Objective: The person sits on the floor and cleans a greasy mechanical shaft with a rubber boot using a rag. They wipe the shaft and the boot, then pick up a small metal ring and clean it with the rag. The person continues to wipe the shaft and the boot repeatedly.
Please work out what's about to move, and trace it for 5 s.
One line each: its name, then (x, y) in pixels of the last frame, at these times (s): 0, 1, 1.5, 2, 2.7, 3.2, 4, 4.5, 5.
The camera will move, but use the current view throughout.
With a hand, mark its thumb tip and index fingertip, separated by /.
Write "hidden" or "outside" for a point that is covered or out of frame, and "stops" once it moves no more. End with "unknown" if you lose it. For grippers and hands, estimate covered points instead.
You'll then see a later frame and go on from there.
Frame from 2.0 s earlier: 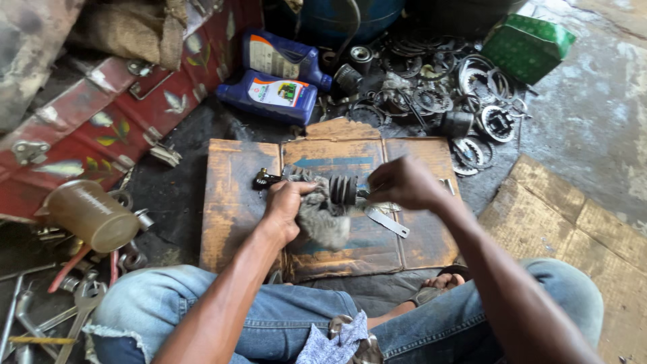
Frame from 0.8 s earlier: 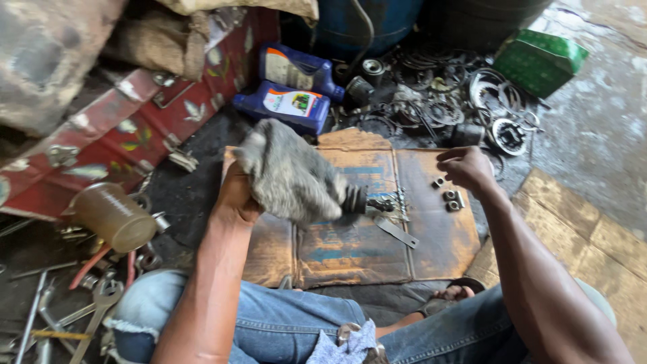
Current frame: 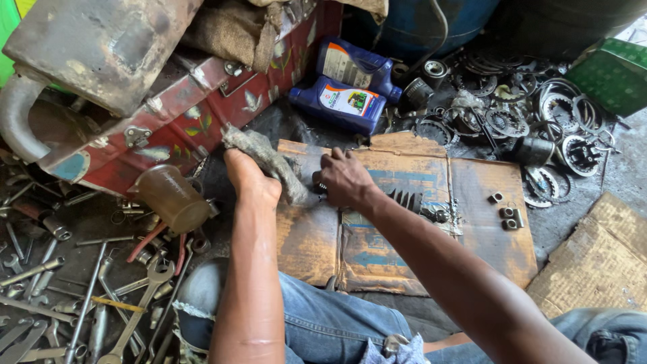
greasy grey rag: (267, 162) (306, 149) (381, 196) (409, 217) (396, 204) (397, 198) (404, 205) (410, 206) (398, 204)
small metal ring: hidden (375, 174) (465, 168) hidden hidden hidden hidden hidden hidden
left hand: (230, 139)/(249, 135) (281, 129)/(298, 126) (376, 184)/(378, 183) (402, 198)/(413, 200) (382, 186)/(393, 189) (395, 187)/(401, 184) (407, 205)/(406, 198) (402, 206)/(407, 196) (391, 189)/(399, 191)
right hand: (335, 186)/(316, 183) (372, 181)/(373, 169) (481, 171)/(469, 171) (417, 212)/(419, 183) (438, 206)/(421, 188) (415, 213)/(412, 204) (413, 215)/(408, 184) (417, 206)/(420, 203) (417, 193)/(403, 194)

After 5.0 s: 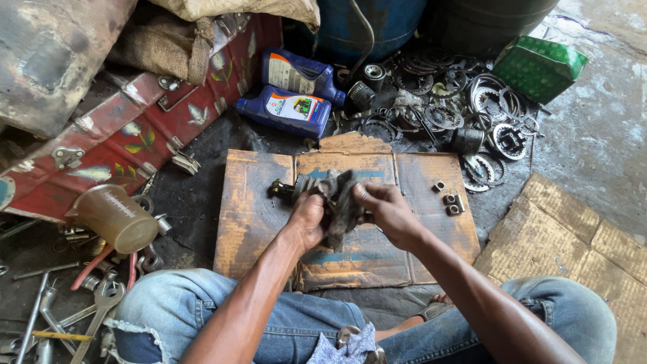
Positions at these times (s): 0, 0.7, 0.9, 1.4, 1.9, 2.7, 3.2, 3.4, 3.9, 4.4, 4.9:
left hand: (334, 191)/(341, 192) (337, 195)/(343, 199) (337, 198)/(344, 196) (343, 196)/(345, 195) (342, 208)/(346, 191) (342, 201)/(343, 187) (345, 207)/(346, 193) (342, 210)/(346, 191) (349, 210)/(352, 187) (339, 200)/(340, 186) (345, 203)/(349, 191)
right hand: (354, 193)/(342, 195) (350, 197)/(344, 190) (356, 193)/(348, 191) (350, 204)/(347, 196) (359, 195)/(355, 194) (351, 196)/(347, 197) (359, 193)/(360, 185) (356, 190)/(356, 185) (356, 196)/(354, 193) (364, 190)/(360, 188) (354, 213)/(352, 193)

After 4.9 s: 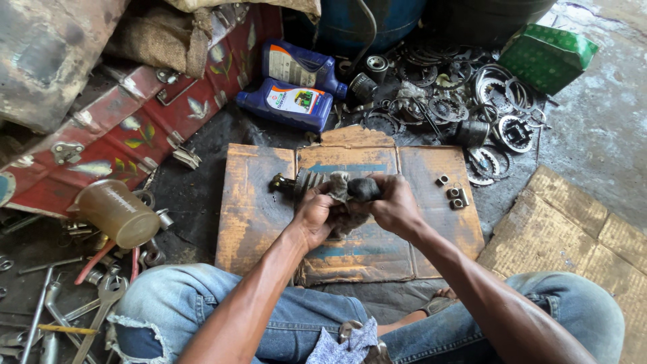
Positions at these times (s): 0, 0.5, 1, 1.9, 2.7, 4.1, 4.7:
greasy grey rag: (350, 200) (354, 201) (339, 208) (318, 201) (332, 203) (328, 201) (321, 197)
small metal ring: hidden (341, 199) (357, 190) (376, 175) hidden hidden (333, 194)
left hand: (346, 198)/(350, 185) (333, 197)/(346, 181) (340, 186)/(348, 195) (281, 152)/(321, 155) (316, 165)/(342, 150) (277, 150)/(301, 160) (263, 143)/(315, 137)
right hand: (355, 207)/(353, 188) (386, 222)/(369, 183) (360, 204)/(355, 186) (382, 174)/(373, 166) (350, 203)/(352, 213) (350, 231)/(362, 204) (354, 213)/(364, 194)

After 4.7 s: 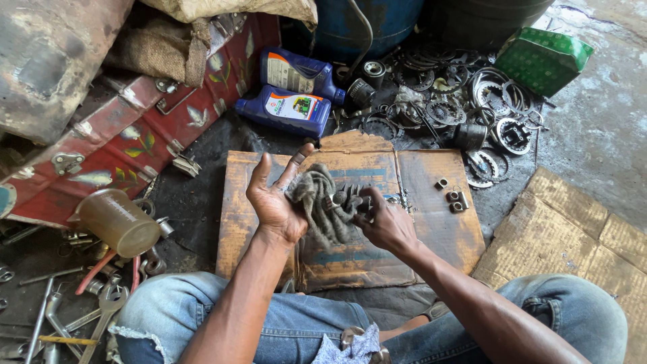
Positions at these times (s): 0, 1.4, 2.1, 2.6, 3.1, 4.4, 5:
greasy grey rag: (319, 202) (347, 213) (338, 213) (332, 221) (329, 223) (311, 243) (308, 243)
small metal ring: (332, 200) (320, 183) (321, 186) (317, 189) (322, 197) (442, 195) (442, 195)
left hand: (261, 151)/(313, 144) (311, 174)/(320, 162) (308, 173)/(322, 165) (311, 173)/(323, 170) (326, 173)/(333, 180) (299, 223)/(285, 217) (294, 228)/(286, 222)
right hand: (352, 218)/(362, 199) (376, 187)/(371, 186) (371, 205)/(356, 189) (358, 242)/(360, 214) (339, 230)/(339, 209) (353, 172)/(362, 163) (270, 198)/(278, 186)

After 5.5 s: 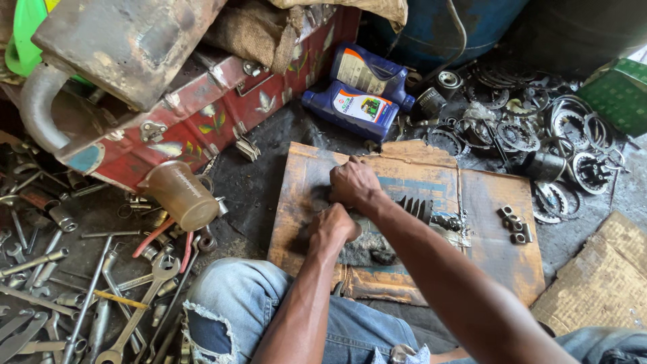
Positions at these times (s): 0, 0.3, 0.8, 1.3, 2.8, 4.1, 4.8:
greasy grey rag: (368, 245) (370, 245) (375, 248) (388, 239) (406, 226) (411, 223) (407, 228)
small metal ring: hidden hidden (447, 192) (454, 198) hidden (439, 208) (434, 208)
left hand: (354, 226)/(347, 219) (355, 225)/(349, 220) (363, 214)/(366, 188) (381, 200)/(394, 209) (404, 198)/(409, 194) (406, 207)/(411, 200) (409, 209)/(413, 202)
right hand: (334, 193)/(343, 186) (331, 186)/(337, 188) (452, 195)/(445, 191) (464, 201)/(453, 200) (418, 225)/(433, 226) (440, 212)/(435, 204) (436, 212)/(432, 203)

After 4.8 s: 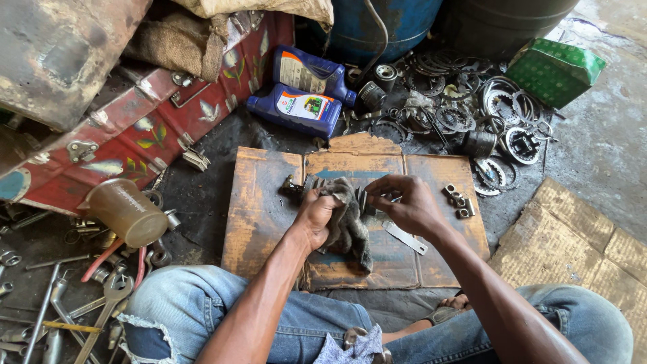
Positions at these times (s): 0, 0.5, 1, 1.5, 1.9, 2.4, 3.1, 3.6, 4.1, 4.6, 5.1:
greasy grey rag: (346, 218) (349, 216) (344, 217) (338, 219) (337, 228) (327, 233) (321, 232) (325, 239) (325, 239) (314, 213) (340, 217)
shaft with ribbed rubber boots: (359, 198) (359, 198) (359, 198) (359, 198) (359, 198) (359, 198) (359, 198) (316, 198) (337, 203) (359, 205) (359, 205)
small metal ring: (365, 195) (361, 197) (412, 201) (452, 204) (452, 204) (452, 204) (452, 204) (452, 204) hidden hidden hidden
short metal pin: hidden hidden hidden hidden hidden hidden hidden (286, 182) (291, 177) (350, 161) (403, 169)
left hand: (347, 199)/(350, 192) (344, 199)/(356, 195) (330, 190)/(342, 187) (324, 194)/(334, 192) (329, 197)/(339, 203) (305, 202)/(313, 203) (301, 204)/(303, 204) (289, 197)/(283, 197) (286, 190)/(274, 191) (296, 175)/(317, 178) (309, 184)/(340, 193)
right hand: (368, 199)/(365, 191) (362, 200)/(363, 189) (428, 181)/(428, 180) (472, 192)/(476, 200) (398, 165)/(399, 160) (289, 188)/(291, 179) (276, 194)/(290, 187) (292, 178)/(275, 179) (293, 171)/(293, 172) (350, 168)/(353, 164) (402, 174)/(400, 172)

